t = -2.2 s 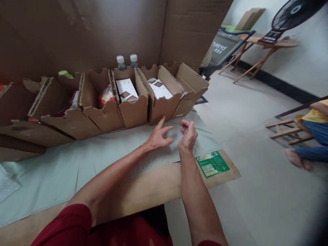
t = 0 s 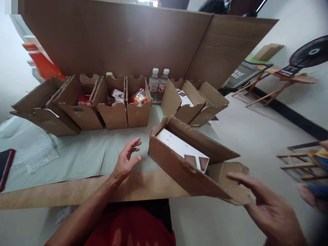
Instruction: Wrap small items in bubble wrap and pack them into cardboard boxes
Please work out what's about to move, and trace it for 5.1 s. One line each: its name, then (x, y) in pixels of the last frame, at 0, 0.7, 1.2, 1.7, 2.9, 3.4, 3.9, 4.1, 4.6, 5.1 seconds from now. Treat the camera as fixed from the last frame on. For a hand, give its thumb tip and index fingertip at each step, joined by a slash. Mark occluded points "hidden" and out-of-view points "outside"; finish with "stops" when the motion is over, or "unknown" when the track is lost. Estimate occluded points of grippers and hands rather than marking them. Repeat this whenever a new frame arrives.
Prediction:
cardboard box holding a white carton: (190, 159) (162, 136) (159, 126) (163, 134) (171, 125) (168, 123) stops
bubble wrap strip: (35, 149) (35, 149) (35, 149) (35, 149) (35, 149) (35, 149) (34, 141) (66, 151) (118, 165) (143, 173)
left hand: (142, 155)/(141, 139) (139, 150)/(132, 134) (140, 151)/(133, 135) (139, 151)/(133, 136) (136, 146)/(137, 135) (78, 156)/(78, 148) (47, 157)/(51, 156) (77, 159)/(79, 160) (125, 176)/(130, 169) (112, 167)/(113, 168)
right hand: (231, 187)/(229, 174) (195, 150)/(193, 138) (135, 154)/(133, 136) (159, 135)/(156, 119) (175, 149)/(179, 145) (171, 148)/(176, 142) (159, 157)/(161, 153) (139, 165)/(141, 160) (141, 167)/(141, 164) (164, 164)/(162, 163)

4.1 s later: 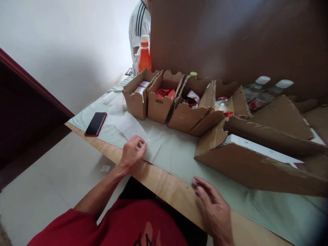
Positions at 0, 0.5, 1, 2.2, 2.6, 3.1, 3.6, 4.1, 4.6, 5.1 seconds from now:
bubble wrap strip: (134, 133) (174, 169) (199, 195) (198, 184) (193, 182) (188, 187) (176, 174) (178, 172) (180, 158) (177, 156)
left hand: (144, 144)/(145, 146) (182, 188)/(190, 184) (164, 166)/(164, 168) (171, 179)/(178, 168) (160, 157)/(163, 152) (155, 149)/(154, 149) (169, 135)/(175, 132) (179, 145)/(184, 139) (165, 174)/(168, 161) (163, 167)/(167, 155)
right hand: (199, 186)/(196, 179) (200, 188)/(196, 183) (236, 208)/(229, 203) (239, 214)/(238, 201) (237, 199)/(231, 189) (235, 213)/(229, 204) (191, 206)/(181, 195) (179, 210)/(171, 200) (194, 183)/(186, 173) (182, 189)/(176, 177)

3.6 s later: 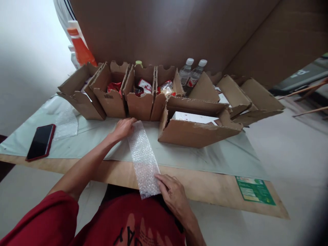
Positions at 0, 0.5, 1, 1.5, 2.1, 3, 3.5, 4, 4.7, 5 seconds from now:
bubble wrap strip: (143, 159) (142, 158) (142, 144) (141, 143) (141, 145) (143, 146) (142, 151) (143, 153) stops
left hand: (132, 126)/(137, 121) (140, 132)/(144, 126) (133, 163)/(135, 150) (133, 158)/(134, 145) (131, 160)/(136, 156) (134, 154)/(136, 149) (134, 160)/(138, 156) (136, 163)/(139, 157) (137, 160)/(139, 154) (135, 153)/(137, 148)
right hand: (160, 181)/(152, 175) (151, 189)/(144, 183) (156, 161)/(151, 155) (151, 169)/(144, 162) (149, 159)/(146, 156) (149, 162)/(145, 155) (152, 165)/(148, 157) (151, 162)/(148, 154) (150, 163)/(148, 155) (150, 162)/(148, 151)

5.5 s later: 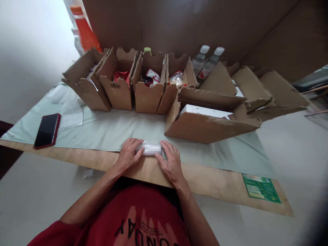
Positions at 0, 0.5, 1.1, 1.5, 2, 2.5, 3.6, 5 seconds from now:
bubble wrap strip: (150, 148) (148, 151) (152, 155) (154, 156) (254, 110) (201, 110) (187, 108) (184, 112)
left hand: (141, 148)/(144, 142) (141, 152)/(144, 138) (144, 157)/(150, 151) (148, 156)/(153, 152) (185, 125)/(189, 108) (186, 122)/(190, 121) (186, 122)/(190, 120) (187, 134)/(180, 112)
right hand: (157, 153)/(158, 143) (154, 151)/(151, 142) (157, 157)/(160, 142) (161, 160)/(160, 155) (261, 113)/(267, 107) (209, 105)/(213, 108) (186, 106)/(181, 107) (226, 137)/(232, 128)

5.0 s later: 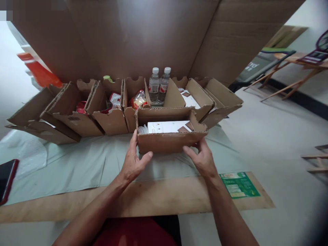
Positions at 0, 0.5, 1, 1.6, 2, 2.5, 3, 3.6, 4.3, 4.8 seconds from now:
cardboard box holding a white carton: (169, 131) (149, 129) (147, 134) (165, 150) (178, 155) (183, 150) (184, 140) (170, 114) (162, 103) (162, 103)
bubble wrap strip: (143, 130) (118, 130) (117, 135) (137, 150) (146, 143) (156, 127) (167, 116) (159, 97) (156, 91) hidden
left hand: (150, 151)/(140, 130) (129, 155)/(115, 131) (124, 164)/(107, 137) (140, 174)/(128, 147) (149, 161)/(140, 138) (158, 157)/(147, 138) (168, 157)/(161, 140) (159, 138)/(157, 136) (154, 137)/(154, 138) (142, 167)/(146, 166)
right hand: (185, 144)/(191, 133) (172, 152)/(179, 139) (169, 152)/(176, 137) (191, 171)/(197, 153) (193, 186)/(206, 170) (205, 177)/(215, 165) (194, 165)/(194, 159) (179, 155)/(180, 148) (178, 157)/(176, 154) (160, 138)/(158, 130)

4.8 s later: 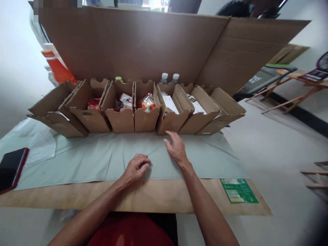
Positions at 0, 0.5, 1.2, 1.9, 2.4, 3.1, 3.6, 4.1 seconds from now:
cardboard box holding a red and yellow snack bag: (147, 107) (147, 107) (146, 105) (165, 152) (177, 157) (168, 137) (171, 138) (176, 146)
left hand: (147, 165)/(151, 165) (147, 166)/(152, 166) (145, 159)/(148, 159) (129, 149)/(130, 144) (146, 165)/(145, 146) (140, 159)/(137, 145) (142, 158)/(139, 143) (142, 161)/(141, 146)
right hand: (166, 139)/(164, 132) (164, 138)/(163, 130) (148, 117)/(145, 114) (195, 180)/(190, 181) (192, 184)/(197, 175) (177, 158)/(181, 152) (180, 159)/(183, 157) (184, 162)/(188, 163)

